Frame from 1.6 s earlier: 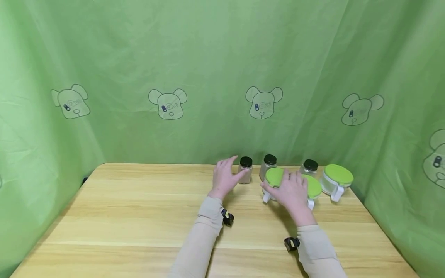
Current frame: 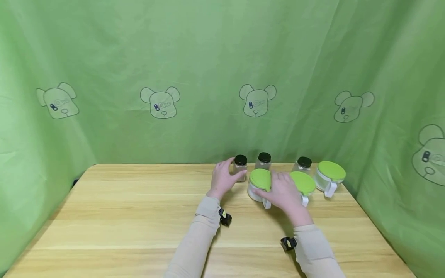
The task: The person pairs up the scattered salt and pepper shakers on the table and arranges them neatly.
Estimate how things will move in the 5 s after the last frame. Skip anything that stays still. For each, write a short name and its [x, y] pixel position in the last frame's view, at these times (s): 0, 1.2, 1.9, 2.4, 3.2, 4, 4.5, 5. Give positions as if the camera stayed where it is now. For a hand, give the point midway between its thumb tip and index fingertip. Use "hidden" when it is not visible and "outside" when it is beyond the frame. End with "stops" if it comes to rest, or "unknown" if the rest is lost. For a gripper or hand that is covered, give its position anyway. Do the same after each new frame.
glass shaker with black lid: [240, 168] [239, 169] [238, 169] [238, 168] [224, 172] [210, 176] [203, 180] [192, 182]
seasoning pot with green lid and white handle: [262, 185] [262, 185] [262, 183] [260, 182] [252, 186] [243, 190] [239, 192] [233, 194]
left hand: [250, 163] [250, 166] [249, 166] [249, 165] [236, 168] [222, 173] [215, 177] [205, 179]
right hand: [274, 179] [273, 179] [274, 180] [274, 177] [265, 181] [254, 185] [250, 187] [245, 189]

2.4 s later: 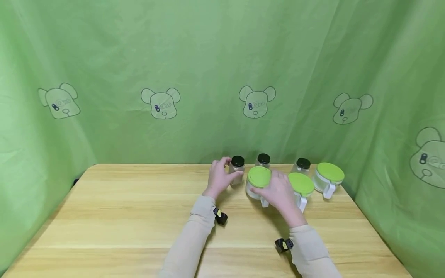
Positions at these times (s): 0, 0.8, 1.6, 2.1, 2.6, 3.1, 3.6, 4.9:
glass shaker with black lid: [237, 169] [224, 172] [209, 176] [202, 180] [192, 182] [181, 183] [168, 186] [141, 194]
seasoning pot with green lid and white handle: [259, 183] [251, 187] [242, 190] [238, 193] [232, 195] [220, 195] [208, 197] [178, 199]
left hand: [248, 165] [235, 168] [221, 174] [215, 177] [205, 179] [193, 180] [180, 182] [153, 188]
right hand: [273, 178] [264, 182] [253, 186] [249, 188] [244, 190] [232, 190] [220, 191] [191, 193]

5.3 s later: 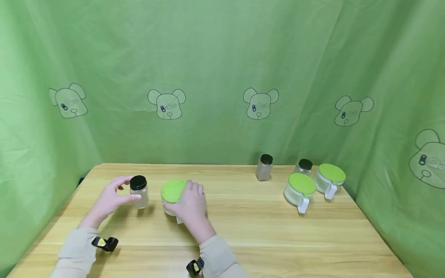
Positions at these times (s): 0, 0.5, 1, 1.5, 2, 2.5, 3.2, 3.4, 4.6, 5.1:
glass shaker with black lid: [139, 192] [131, 194] [131, 198] [128, 198] [127, 199] [126, 200] [126, 201] stops
seasoning pot with green lid and white handle: [176, 198] [164, 199] [155, 201] [153, 202] [151, 203] stops
left hand: [150, 186] [143, 189] [141, 192] [139, 192] [138, 193] [136, 194] [136, 195] [135, 195] [134, 197] [129, 186]
right hand: [189, 192] [178, 193] [168, 195] [166, 196] [165, 198] [164, 199] [164, 198] [164, 198] [160, 198] [168, 190]

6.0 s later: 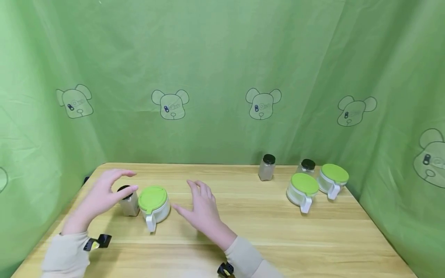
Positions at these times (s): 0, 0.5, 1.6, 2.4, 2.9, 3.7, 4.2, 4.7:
left hand: [150, 180] [171, 187] [197, 197] [223, 191] [240, 183] [260, 172] [266, 167] [267, 164]
right hand: [193, 191] [209, 198] [247, 200] [268, 199] [282, 189] [309, 177] [316, 176] [317, 179]

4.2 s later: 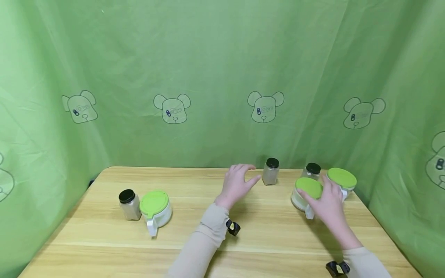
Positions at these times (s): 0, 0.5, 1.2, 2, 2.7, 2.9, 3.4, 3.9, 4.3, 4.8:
left hand: [268, 170] [270, 168] [274, 167] [280, 167] [281, 166] [281, 166] [279, 167] [277, 166] stops
right hand: [321, 180] [322, 184] [321, 189] [320, 190] [321, 190] [322, 190] [321, 190] stops

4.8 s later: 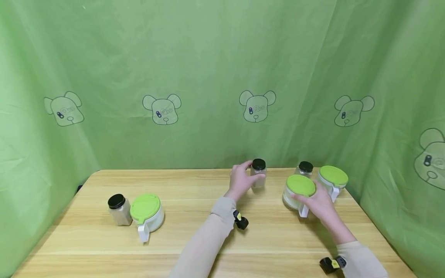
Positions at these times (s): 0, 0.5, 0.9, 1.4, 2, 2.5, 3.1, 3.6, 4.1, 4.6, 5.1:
glass shaker with black lid: [258, 173] [255, 175] [251, 177] [249, 179] [246, 180] [241, 182] [237, 187] [231, 189] [229, 190] [223, 192] [220, 194]
seasoning pot with green lid and white handle: [299, 192] [298, 191] [297, 191] [296, 191] [295, 192] [291, 192] [283, 193] [278, 193] [273, 193] [267, 195] [259, 195]
left hand: [268, 167] [266, 169] [263, 172] [260, 174] [257, 175] [254, 178] [249, 182] [243, 183] [241, 184] [235, 186] [231, 189]
right hand: [311, 187] [310, 186] [309, 186] [308, 186] [307, 186] [302, 186] [293, 187] unknown

